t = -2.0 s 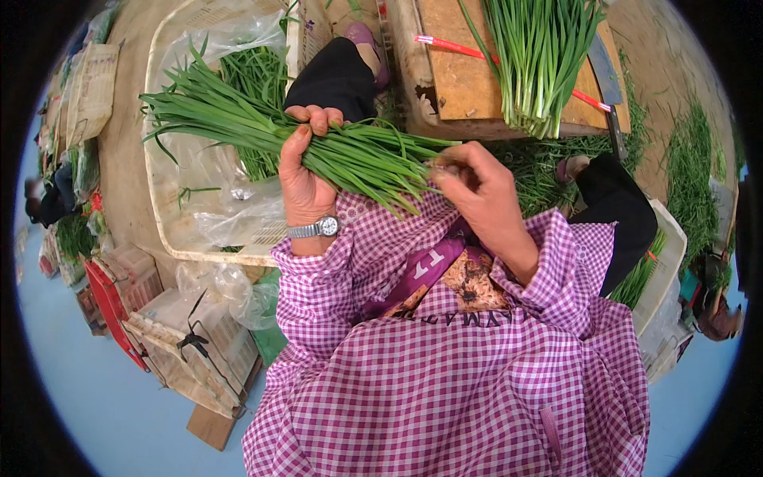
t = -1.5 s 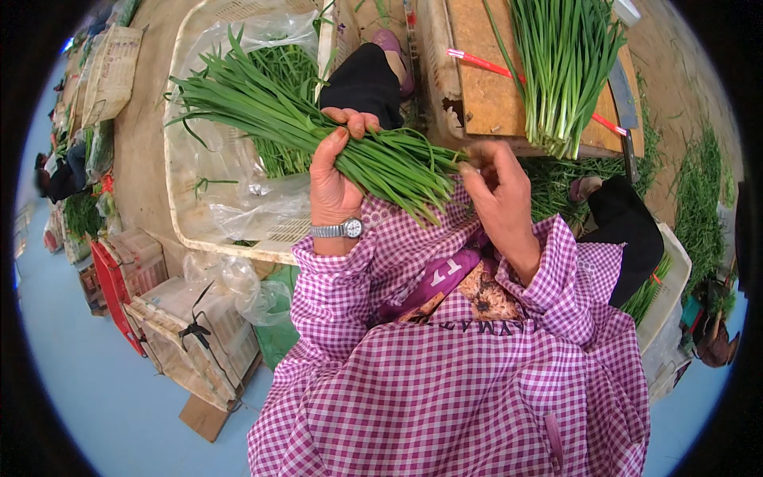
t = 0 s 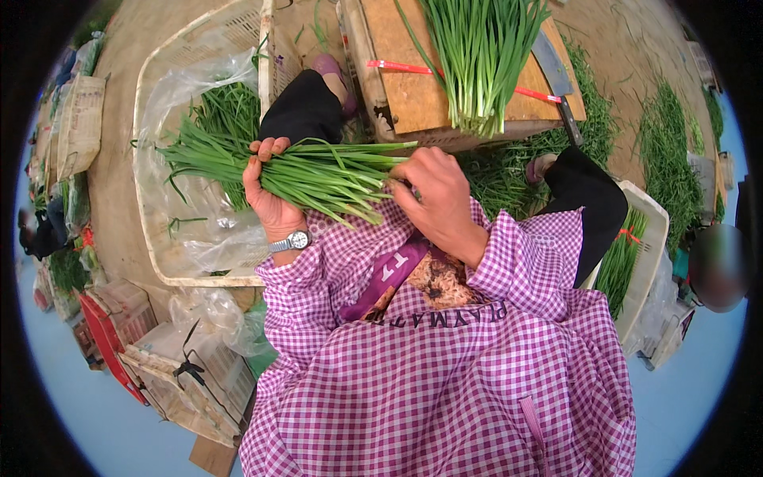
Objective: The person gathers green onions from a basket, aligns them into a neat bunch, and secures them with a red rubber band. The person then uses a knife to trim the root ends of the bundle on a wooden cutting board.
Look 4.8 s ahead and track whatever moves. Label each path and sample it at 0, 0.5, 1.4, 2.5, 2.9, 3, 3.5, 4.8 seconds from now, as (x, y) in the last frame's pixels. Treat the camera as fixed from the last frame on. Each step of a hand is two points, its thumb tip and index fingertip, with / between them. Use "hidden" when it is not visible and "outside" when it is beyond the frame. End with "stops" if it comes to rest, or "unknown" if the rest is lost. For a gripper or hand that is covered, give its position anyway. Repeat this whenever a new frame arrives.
bunch of green onions: (277, 168) (280, 161) (286, 142) (303, 156) (294, 156) (334, 131) (603, 48) (521, 100)
left hand: (252, 163)/(251, 151) (248, 157)/(250, 145) (291, 136)/(290, 123) (294, 139)/(299, 129) (309, 138)/(312, 132) (400, 131)/(410, 129) (640, 103)/(631, 77) (508, 162)/(518, 168)
right hand: (399, 183)/(404, 175) (497, 178)/(495, 163) (399, 182)/(403, 181) (434, 197)/(433, 187) (506, 213)/(521, 171) (477, 235)/(517, 144) (553, 92)/(587, 65) (532, 186)/(525, 192)

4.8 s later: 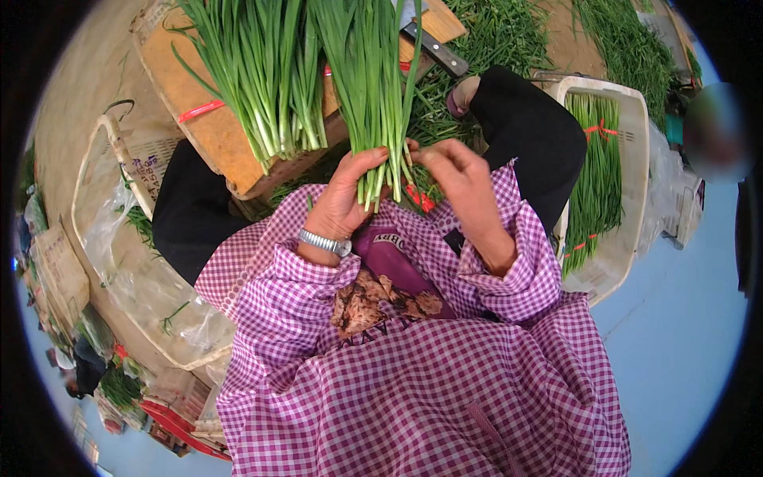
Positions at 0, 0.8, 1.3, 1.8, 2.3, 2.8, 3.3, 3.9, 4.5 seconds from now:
bunch of green onions: (367, 66) (377, 78) (382, 77) (380, 78) (376, 75) (398, 81) (373, 93) (375, 96) (369, 85)
left hand: (380, 146)/(406, 138) (402, 143)/(414, 141) (406, 136)/(416, 133) (403, 137)/(412, 132) (405, 144)/(412, 139) (411, 188)/(388, 162) (398, 198)/(411, 187) (392, 195)/(405, 184) (391, 195)/(402, 188)
right hand: (423, 155)/(423, 161) (411, 218)/(432, 221) (404, 197)/(424, 186) (436, 197)/(449, 190) (588, 137)/(612, 117) (371, 127)/(374, 115) (373, 125)/(353, 117) (401, 181)/(405, 177) (383, 112)/(394, 108)

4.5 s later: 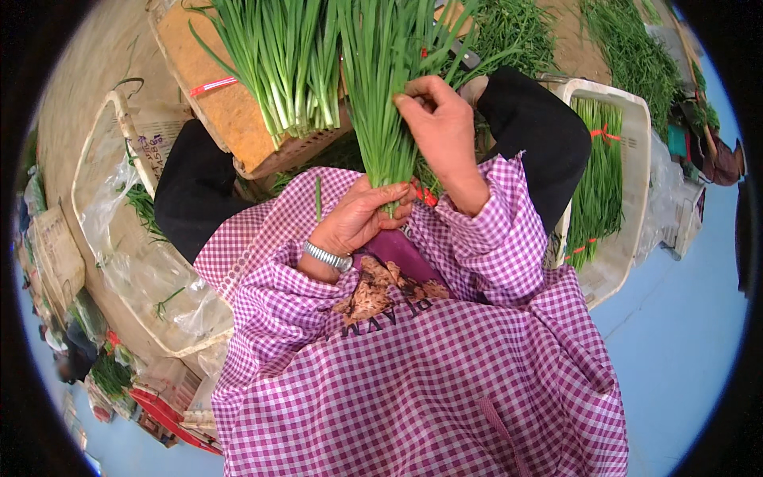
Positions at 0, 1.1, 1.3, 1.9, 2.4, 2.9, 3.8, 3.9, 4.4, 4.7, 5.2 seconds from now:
bunch of green onions: (384, 74) (395, 80) (392, 85) (394, 85) (390, 86) (395, 82) (403, 76) (403, 78) (353, 114) (263, 144) (191, 205)
left hand: (401, 183)/(411, 178) (413, 186)/(419, 168) (411, 190)/(417, 171) (412, 175)/(412, 165) (411, 179)/(413, 166) (410, 177)/(419, 174) (423, 205)/(436, 198) (428, 213)/(439, 201) (353, 103)/(395, 71) (236, 113)/(255, 91) (174, 188)/(185, 180)
right hand: (397, 100)/(408, 98) (390, 171)/(411, 165) (440, 154)/(443, 154) (412, 207)/(422, 201) (408, 155)/(423, 149) (426, 138)/(411, 149) (400, 127)/(382, 118) (404, 134)/(387, 120) (381, 188)/(355, 166) (363, 170)/(356, 147) (286, 230)/(281, 220)

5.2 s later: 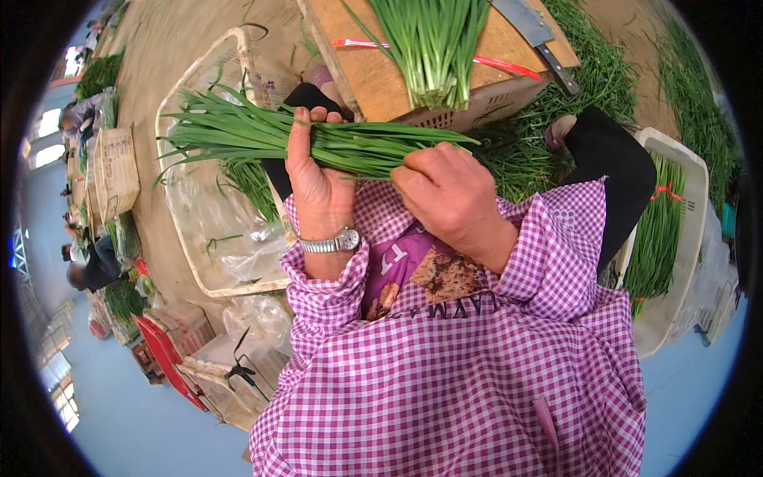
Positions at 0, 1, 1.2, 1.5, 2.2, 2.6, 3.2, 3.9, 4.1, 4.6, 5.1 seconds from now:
bunch of green onions: (310, 138) (280, 184) (277, 184) (278, 183) (285, 186) (284, 187) (289, 191) (292, 201) (291, 202) (290, 198) (292, 192)
left hand: (298, 116)/(312, 113) (259, 173)/(262, 165) (265, 174)/(268, 164) (269, 173)/(274, 161) (270, 169)/(277, 163) (257, 171)/(262, 169) (245, 180)/(250, 179) (243, 191)/(245, 193) stops
right hand: (408, 188)/(408, 176) (370, 197)/(374, 182) (353, 191)/(353, 175) (343, 186)/(344, 177) (438, 163)/(438, 162) (543, 129)/(532, 123) (418, 199)/(422, 182) (417, 201)/(419, 188) (415, 203)/(421, 192) (428, 196)/(429, 197) (418, 200)/(421, 192)

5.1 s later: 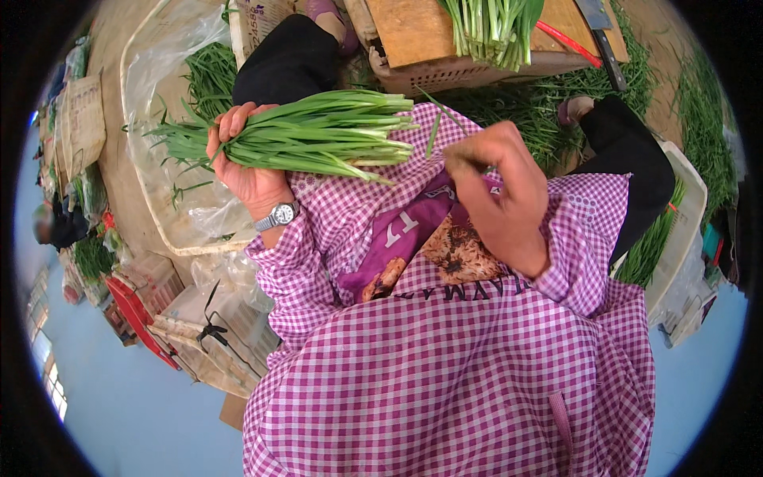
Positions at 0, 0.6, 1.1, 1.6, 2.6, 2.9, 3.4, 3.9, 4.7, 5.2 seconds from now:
bunch of green onions: (272, 135) (273, 122) (270, 119) (271, 119) (274, 120) (271, 120) (275, 122) (269, 136) (251, 128) (252, 131)
left hand: (210, 131)/(214, 136) (216, 113)/(223, 124) (218, 112)/(224, 121) (216, 114)/(221, 124) (215, 115)/(221, 125) (216, 118)/(220, 127) (214, 121)/(219, 130) (216, 129)/(223, 132) (251, 118)/(257, 107) (268, 107)/(275, 106)
right hand: (441, 160)/(449, 152) (374, 155)/(384, 128) (439, 128)/(437, 122) (504, 161)/(505, 153) (428, 134)/(429, 122) (425, 127)/(424, 119) (452, 134)/(444, 122) (487, 145)/(484, 136) (355, 171)/(352, 158) (508, 119)/(499, 115)

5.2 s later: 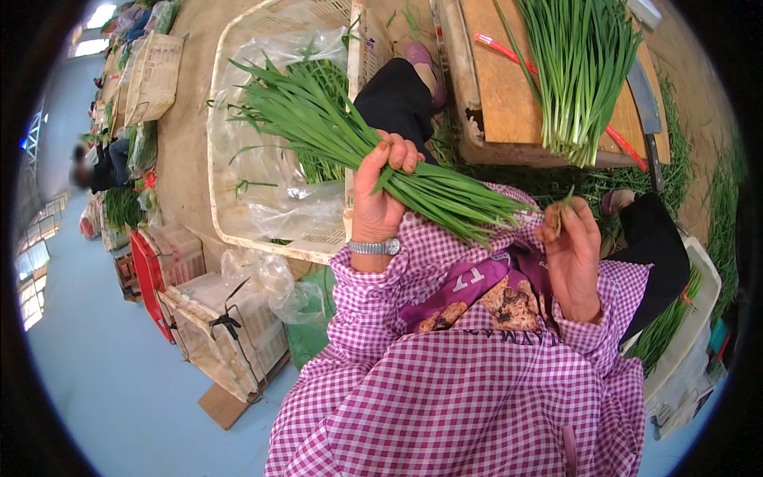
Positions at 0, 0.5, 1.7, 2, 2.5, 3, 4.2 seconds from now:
bunch of green onions: (364, 157) (372, 150) (367, 137) (392, 121) (655, 147) (616, 141) (617, 160)
left hand: (383, 142)/(389, 143) (390, 136)/(393, 145) (396, 131)/(403, 136) (432, 115)/(434, 118) (676, 159)/(644, 106) (589, 205)/(591, 213) (595, 203)/(600, 208)
right hand: (568, 207)/(562, 203) (592, 230)/(587, 218) (547, 172)/(547, 141) (480, 231)/(510, 152) (613, 189)/(618, 160) (601, 161)/(585, 152) (575, 245)/(597, 230)

